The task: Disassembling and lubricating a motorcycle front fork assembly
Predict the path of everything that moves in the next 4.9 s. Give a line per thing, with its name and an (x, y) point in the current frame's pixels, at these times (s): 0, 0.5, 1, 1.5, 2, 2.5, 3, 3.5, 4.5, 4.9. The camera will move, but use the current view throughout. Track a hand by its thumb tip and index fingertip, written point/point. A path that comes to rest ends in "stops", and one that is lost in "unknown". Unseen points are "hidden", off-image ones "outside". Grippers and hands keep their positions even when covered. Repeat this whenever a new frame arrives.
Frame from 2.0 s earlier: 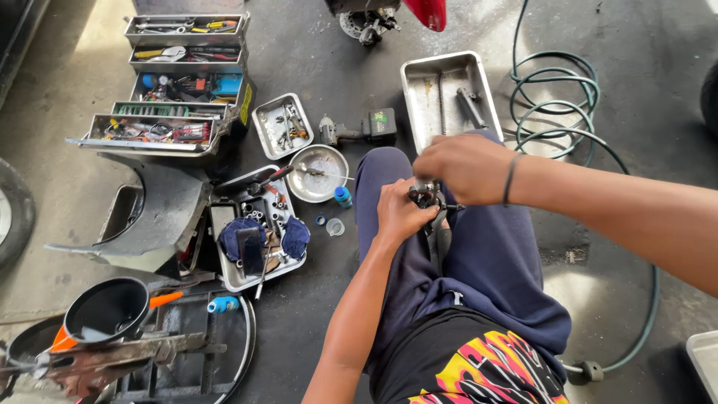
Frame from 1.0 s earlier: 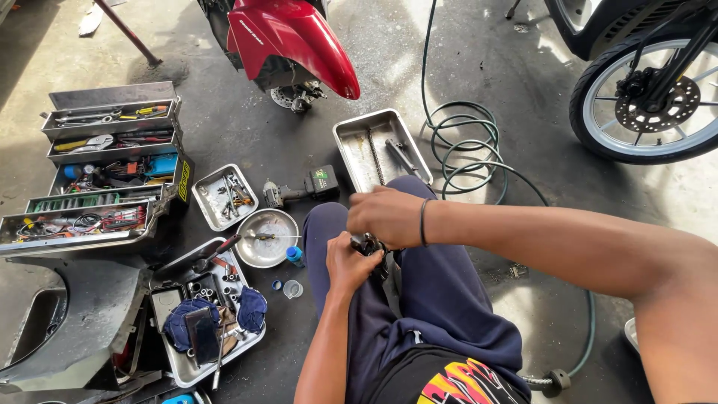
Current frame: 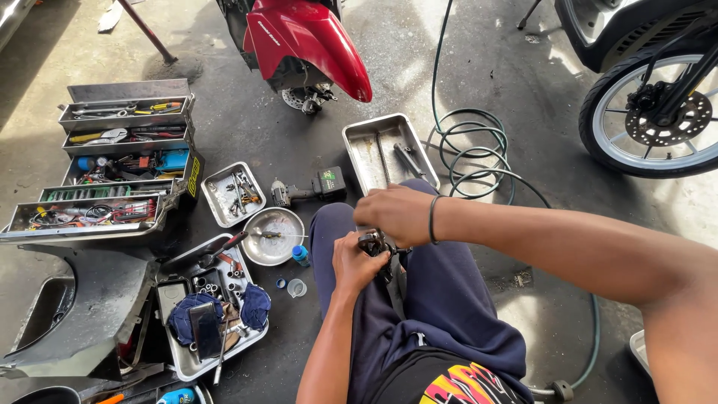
right hand: (384, 229)/(370, 228) (377, 227)/(370, 233) (376, 232)/(377, 236) (379, 229)/(371, 237) (374, 235)/(374, 242) (372, 234)/(372, 239) (374, 229)/(357, 235) (377, 237)/(365, 219) (373, 229)/(361, 230) (369, 242)/(369, 214)

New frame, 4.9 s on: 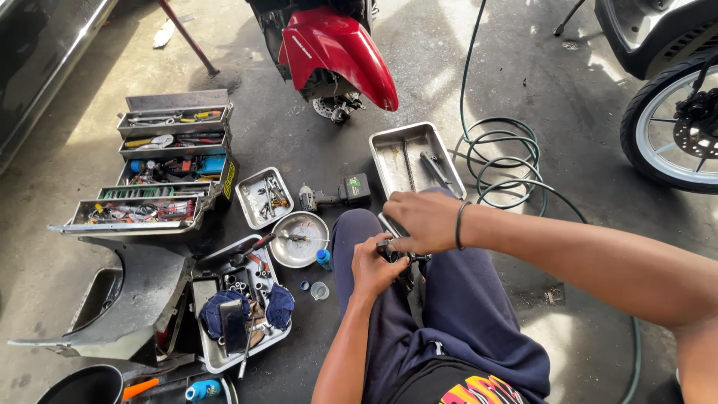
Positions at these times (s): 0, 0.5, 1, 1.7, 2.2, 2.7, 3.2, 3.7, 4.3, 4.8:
left hand: (405, 264)/(392, 244) (403, 265)/(393, 246) (404, 266)/(393, 246) (402, 264)/(388, 261) (405, 263)/(388, 254) (404, 264)/(388, 252) (405, 266)/(391, 246) stops
right hand: (391, 247)/(392, 220) (392, 249)/(393, 220) (392, 237)/(382, 228) (390, 253)/(396, 256) (393, 230)/(394, 236) (392, 231)/(395, 239) (401, 236)/(399, 237) (383, 241)/(400, 219) (394, 239)/(379, 232) (403, 235)/(377, 238)

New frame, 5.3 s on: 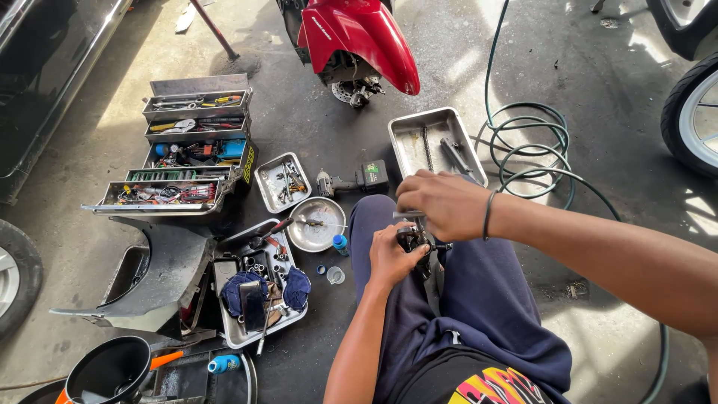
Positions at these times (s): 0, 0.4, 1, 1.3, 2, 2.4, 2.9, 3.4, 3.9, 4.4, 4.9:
right hand: (426, 220)/(402, 215) (400, 227)/(408, 197) (408, 229)/(405, 197) (413, 222)/(427, 236) (411, 192)/(417, 197) (421, 208)/(427, 232) (418, 212)/(427, 232) (414, 204)/(423, 225) (423, 194)/(405, 202) (417, 186)/(409, 187) (424, 207)/(428, 230)

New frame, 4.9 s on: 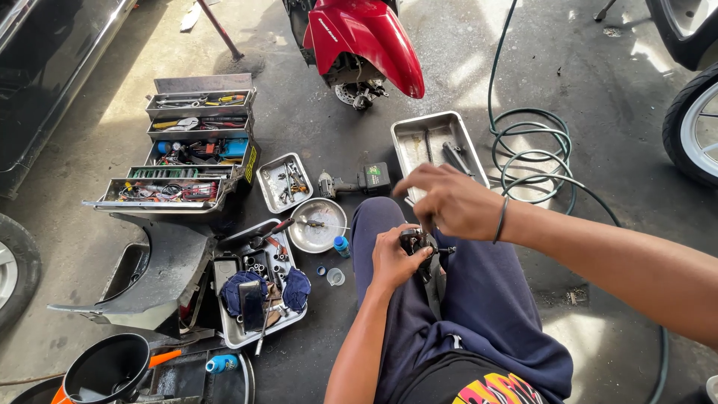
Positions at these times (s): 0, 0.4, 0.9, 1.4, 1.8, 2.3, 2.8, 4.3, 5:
left hand: (428, 254)/(418, 234) (430, 253)/(418, 233) (429, 253)/(419, 235) (428, 253)/(417, 234) (429, 252)/(418, 233) (427, 253)/(417, 232) (428, 253)/(419, 231) (427, 254)/(414, 239) (421, 245)/(410, 213)
right hand: (428, 210)/(432, 233) (426, 215)/(435, 236) (424, 220)/(427, 235) (426, 211)/(432, 230) (431, 231)/(422, 238) (439, 232)/(442, 214) (459, 221)/(437, 201) (422, 220)/(411, 232) (442, 239)/(435, 221)

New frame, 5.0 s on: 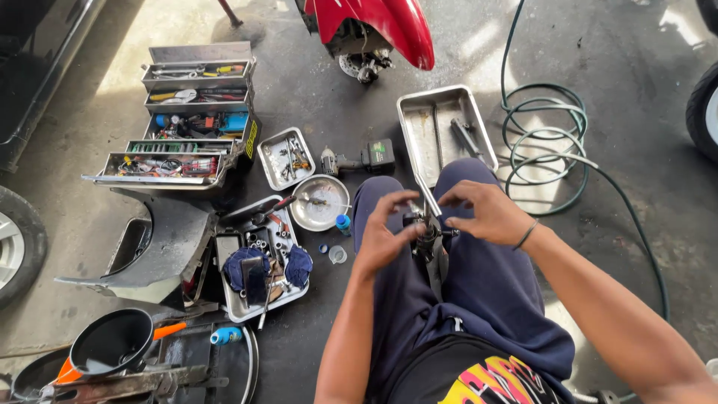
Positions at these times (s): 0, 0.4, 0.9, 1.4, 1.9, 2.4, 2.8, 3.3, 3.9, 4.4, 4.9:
metal T-handle fork cap press tool: (427, 217) (423, 212) (422, 209) (424, 212) (432, 211) (432, 211) (432, 211) (432, 211) (432, 211) (433, 193) (433, 199)
small round metal fork cap: hidden hidden hidden hidden (456, 249) (434, 277) (427, 277) (423, 276) (314, 218) hidden hidden
left hand: (427, 228)/(416, 194) (433, 209)/(432, 203) (444, 219)/(437, 196) (436, 216)/(436, 206) (416, 228)/(405, 225) (433, 285)/(423, 269) (424, 282)/(417, 269) (422, 279)/(416, 266) (324, 216)/(318, 219) (323, 228)/(321, 225) (358, 192)/(356, 180)
right hand: (448, 222)/(442, 203) (441, 233)/(432, 215) (436, 233)/(428, 219) (436, 222)/(435, 212) (461, 251)/(454, 242) (442, 271)/(427, 282) (436, 268)/(423, 281) (433, 266)/(422, 281) (479, 263)/(469, 265) (481, 243)/(478, 232) (461, 242)/(457, 218)

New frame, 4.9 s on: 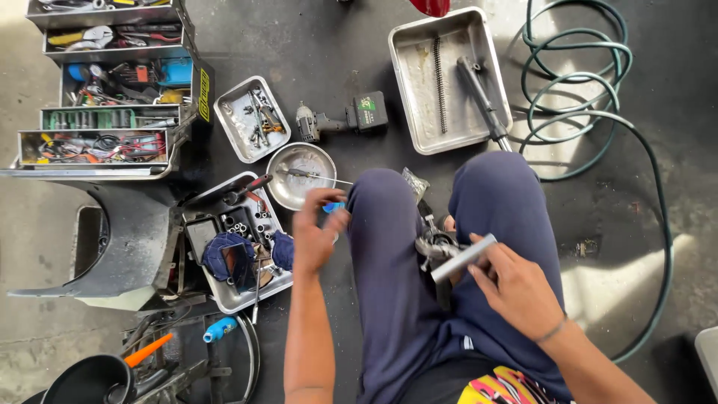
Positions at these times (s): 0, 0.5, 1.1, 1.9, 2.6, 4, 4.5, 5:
metal T-handle fork cap press tool: (449, 256) (437, 272) (424, 271) (432, 270) (426, 267) (227, 370) (319, 348) (322, 362)
front fork leg with spring inside: (432, 241) (432, 241) (425, 257) (428, 264) (427, 258) (448, 225) (452, 228) (442, 221)
left hand: (346, 211)/(342, 195) (423, 255)/(420, 243) (405, 233)/(413, 254) (415, 231)/(414, 259) (409, 229)/(412, 254) (209, 346)/(256, 330) (314, 315)/(318, 331) (299, 317)/(288, 316)
right hand: (475, 270)/(470, 238) (465, 263)/(464, 236) (456, 232)/(452, 262) (460, 255)/(444, 249) (464, 278)/(455, 250) (432, 245)/(431, 240) (427, 249)/(428, 227) (428, 237)/(428, 218)

